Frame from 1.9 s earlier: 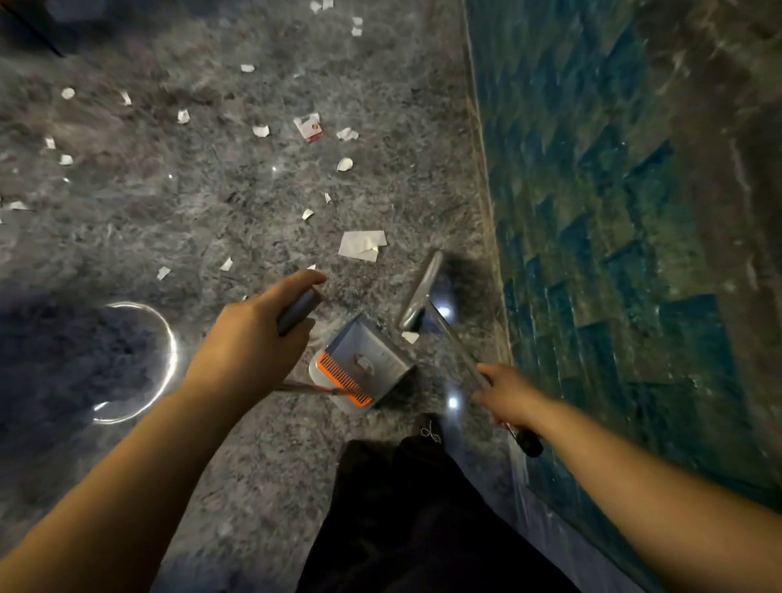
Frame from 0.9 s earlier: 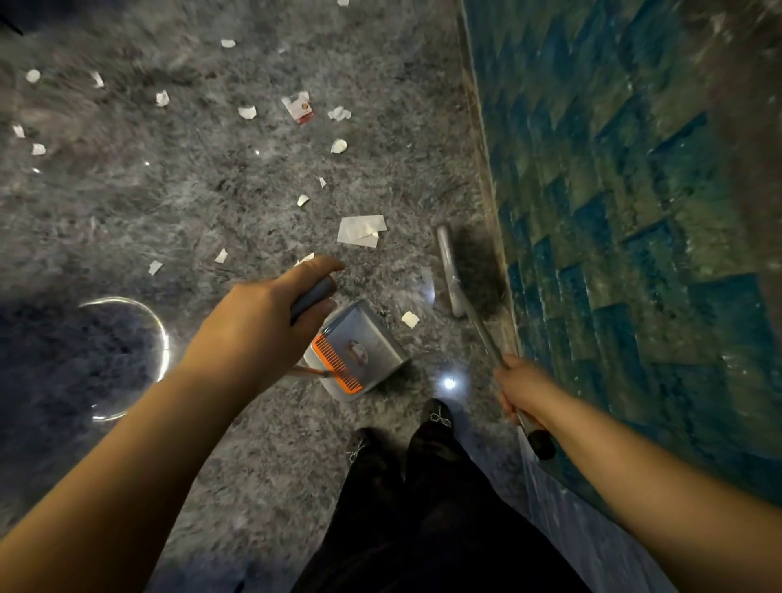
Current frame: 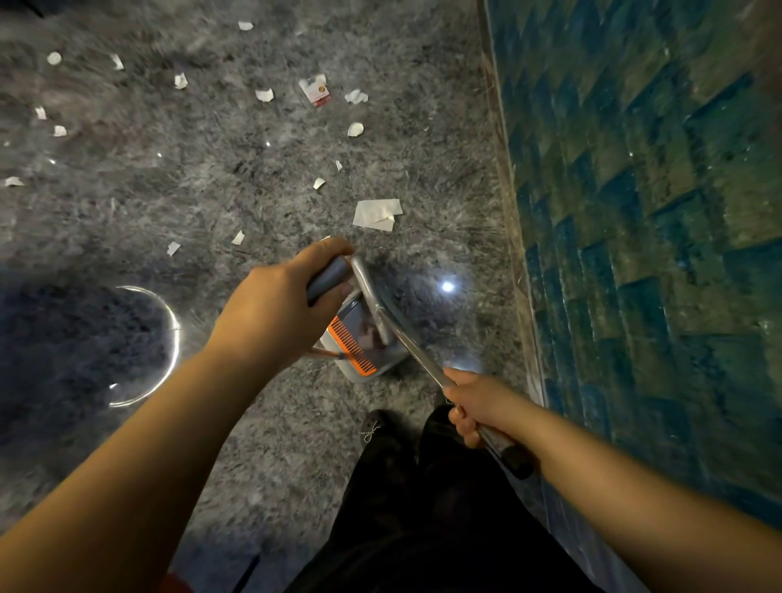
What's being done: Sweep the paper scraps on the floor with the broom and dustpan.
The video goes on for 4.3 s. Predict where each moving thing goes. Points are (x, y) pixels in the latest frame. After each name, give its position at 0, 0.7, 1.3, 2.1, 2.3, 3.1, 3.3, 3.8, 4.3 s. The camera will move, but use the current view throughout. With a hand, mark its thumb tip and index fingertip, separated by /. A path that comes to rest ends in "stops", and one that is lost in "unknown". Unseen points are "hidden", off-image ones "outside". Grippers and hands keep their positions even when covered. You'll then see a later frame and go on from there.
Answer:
broom with metal handle: (413, 347) (414, 275) (417, 127) (372, 143) (357, 169) (326, 180) (312, 185) (315, 177) (289, 228)
gray dustpan with orange comb: (364, 341) (310, 306) (307, 135) (300, 93) (293, 118) (256, 198) (236, 215) (200, 247) (187, 221)
large white paper piece: (378, 214) (378, 214) (378, 214) (358, 245) hidden hidden hidden hidden hidden
triangular white paper scrap: (323, 241) (323, 241) (323, 241) (323, 241) (323, 241) (323, 241) (323, 241) (323, 241) (305, 277)
left hand: (348, 287)/(350, 245) (256, 245)/(238, 234) (273, 71)/(258, 66) (262, 33)/(246, 33) (257, 66)/(240, 61) (190, 159)/(169, 153) (149, 173)/(125, 166) (111, 207)/(91, 206) (105, 181)/(86, 181)
right hand: (445, 387)/(439, 366) (438, 313)/(427, 299) (440, 146)/(428, 146) (401, 164)/(398, 163) (389, 185)/(380, 184) (355, 179)/(351, 176) (344, 185)/(341, 180) (343, 182)/(343, 174) (318, 228)/(312, 224)

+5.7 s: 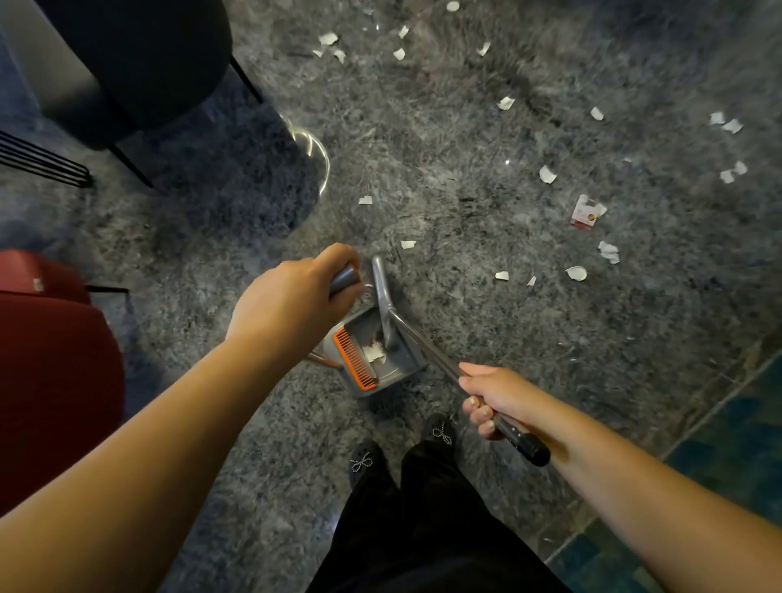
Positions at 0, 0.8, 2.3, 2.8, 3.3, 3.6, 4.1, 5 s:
broom with metal handle: (430, 352) (412, 278) (315, 279) (380, 220) (418, 170) (387, 169) (402, 94) (322, 106)
gray dustpan with orange comb: (373, 351) (284, 292) (203, 246) (258, 189) (315, 109) (323, 91) (297, 44) (233, 10)
left hand: (362, 284)/(350, 261) (238, 207)/(223, 193) (207, 184)/(194, 176) (247, 117)/(227, 113) (320, 38)/(301, 35) (314, 23)/(298, 20) outside outside
right hand: (462, 382)/(458, 361) (431, 304)/(433, 287) (331, 293)/(338, 286) (393, 247)/(406, 239) (426, 192)/(433, 188) (409, 180)/(405, 179) (418, 108)/(422, 109) (339, 112)/(341, 115)

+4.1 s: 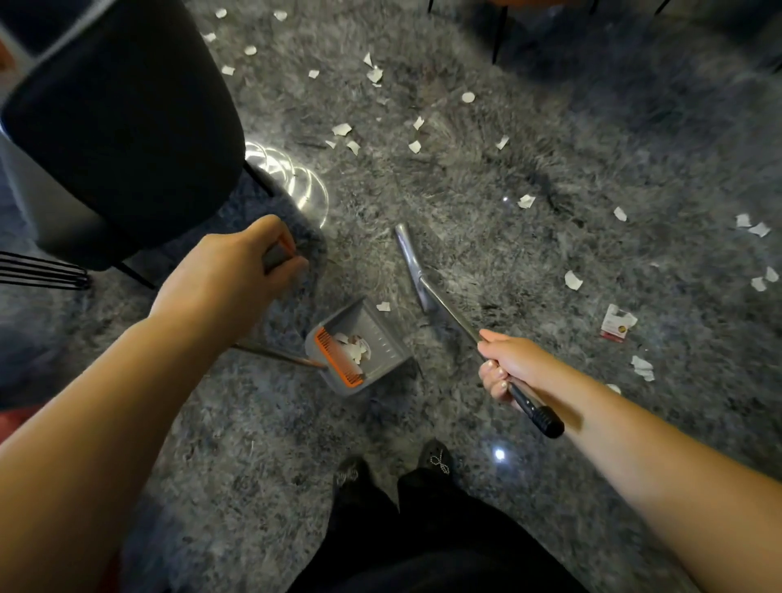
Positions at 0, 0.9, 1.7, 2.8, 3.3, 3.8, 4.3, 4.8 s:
broom with metal handle: (457, 317) (358, 302) (526, 365) (651, 464) (708, 461) (648, 441) (750, 461) outside
gray dustpan with orange comb: (357, 347) (272, 268) (458, 285) (694, 407) (703, 407) (712, 399) (780, 383) outside
left hand: (302, 259)/(279, 253) (270, 202)/(253, 200) (480, 230)/(474, 216) (749, 358)/(735, 343) (754, 343)/(754, 333) outside/(775, 337) outside outside
right hand: (479, 346)/(478, 328) (380, 320)/(380, 311) (527, 398)/(518, 382) (660, 511)/(647, 484) (714, 514)/(700, 482) (668, 482)/(653, 462) (754, 488)/(749, 464) outside

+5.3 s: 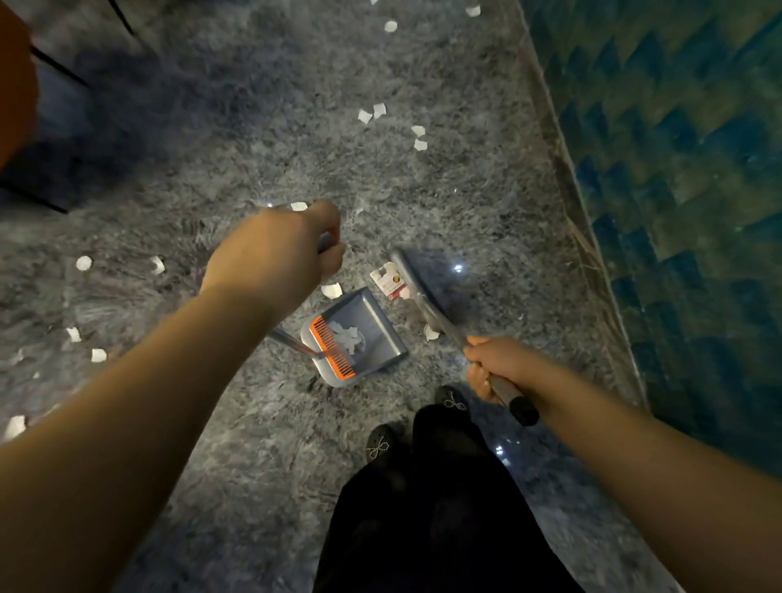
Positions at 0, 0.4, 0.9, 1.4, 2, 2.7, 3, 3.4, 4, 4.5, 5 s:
broom with metal handle: (447, 328) (417, 336) (436, 283) (393, 260) (326, 322) (268, 324) (219, 300) (160, 229) (134, 256) (91, 238) (28, 193)
gray dustpan with orange comb: (354, 339) (352, 332) (339, 349) (275, 328) (244, 344) (159, 400) (76, 383) outside outside outside outside
red and white paper card: (389, 280) (345, 290) (332, 270) (332, 270) hidden hidden hidden hidden hidden hidden hidden
crumpled white paper scrap: (406, 293) (390, 293) (359, 293) (359, 293) hidden hidden hidden hidden hidden hidden hidden
left hand: (343, 243)/(326, 244) (338, 247)/(320, 245) (247, 270)/(231, 273) (180, 260)/(166, 270) (186, 274)/(166, 283) (32, 383)/(12, 404) outside outside outside outside outside
right hand: (465, 355)/(452, 343) (441, 351)/(430, 339) (464, 305)/(448, 294) (413, 270)/(402, 266) (352, 327)/(348, 330) (296, 327)/(291, 313) (237, 298)/(241, 293) (174, 223)/(176, 220) (152, 248)/(157, 253) (110, 225)/(115, 226) (38, 182)/(50, 182)

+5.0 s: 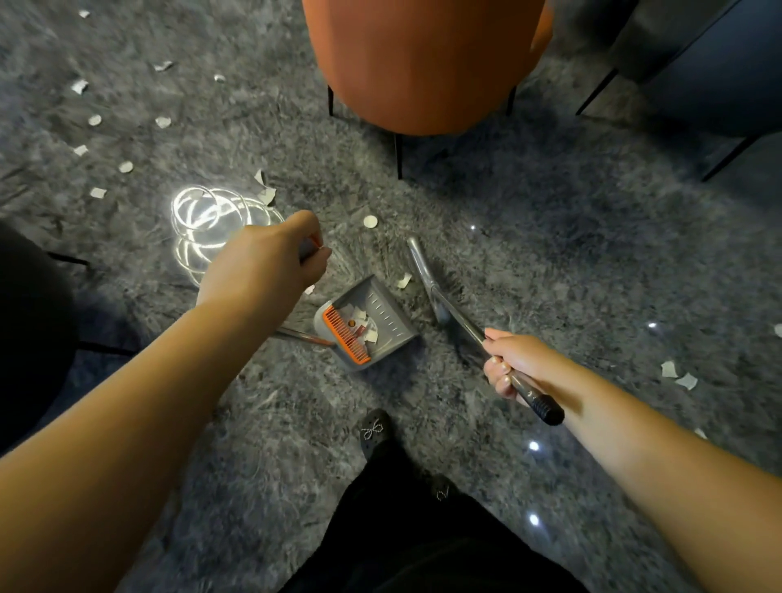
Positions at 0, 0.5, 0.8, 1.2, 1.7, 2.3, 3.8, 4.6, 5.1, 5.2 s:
broom with metal handle: (464, 324) (439, 259) (413, 249) (390, 247) (381, 226) (292, 211) (330, 185) (382, 132) (390, 164) (386, 167)
gray dustpan with orange comb: (367, 323) (338, 245) (337, 215) (339, 211) (283, 229) (168, 253) (208, 171) (299, 129) (305, 115) (302, 116)
left hand: (326, 245)/(308, 245) (322, 171)/(303, 171) (315, 150)/(299, 152) (310, 160)/(294, 160) (206, 188)/(185, 190) (99, 197)/(80, 202) (159, 134)/(144, 136) (254, 91)/(238, 91) (267, 77)/(252, 80) (264, 77)/(251, 79)
right hand: (487, 343)/(482, 324) (452, 271)/(453, 262) (426, 265)/(425, 256) (417, 256)/(410, 250) (402, 239)/(399, 228) (312, 222)/(307, 221) (364, 205)/(364, 200) (406, 140)/(406, 136) (408, 175)/(400, 179) (401, 181)/(395, 184)

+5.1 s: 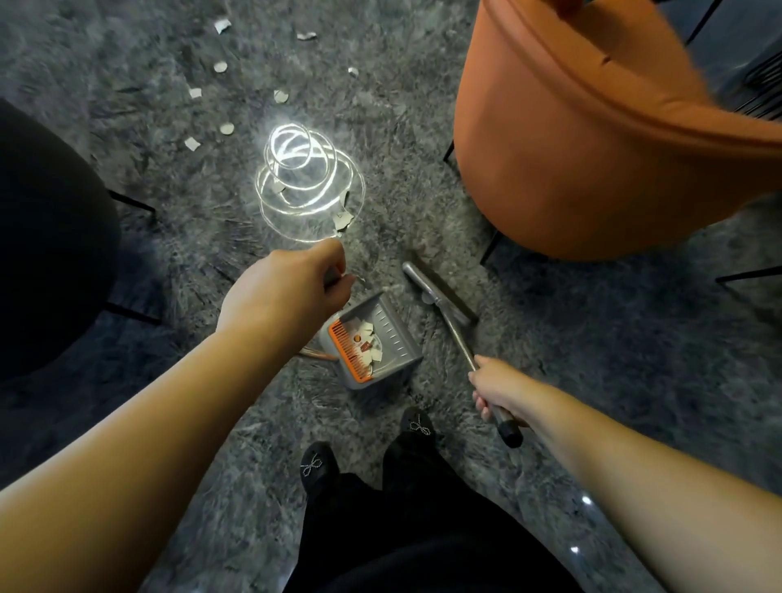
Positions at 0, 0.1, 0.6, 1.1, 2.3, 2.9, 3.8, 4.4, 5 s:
broom with metal handle: (462, 342) (456, 345) (390, 371) (337, 348) (201, 277) (159, 356) (316, 181) (327, 140) (268, 163)
gray dustpan with orange comb: (371, 340) (368, 338) (348, 348) (226, 356) (21, 312) (11, 370) (171, 171) (208, 102) (175, 107)
round white paper scrap: (428, 297) (428, 297) (381, 310) (217, 354) hidden hidden hidden hidden hidden
left hand: (349, 274)/(329, 272) (346, 272)/(328, 269) (336, 270)/(317, 267) (163, 291)/(137, 294) outside outside (117, 90)/(102, 94) (173, 33)/(154, 36) (148, 28)/(133, 32)
right hand: (474, 375)/(465, 361) (462, 379)/(456, 365) (415, 409)/(417, 383) (353, 395)/(367, 361) (234, 304)/(213, 300) (184, 382)/(201, 357) (333, 204)/(343, 192) (336, 158)/(344, 152) (286, 177)/(296, 174)

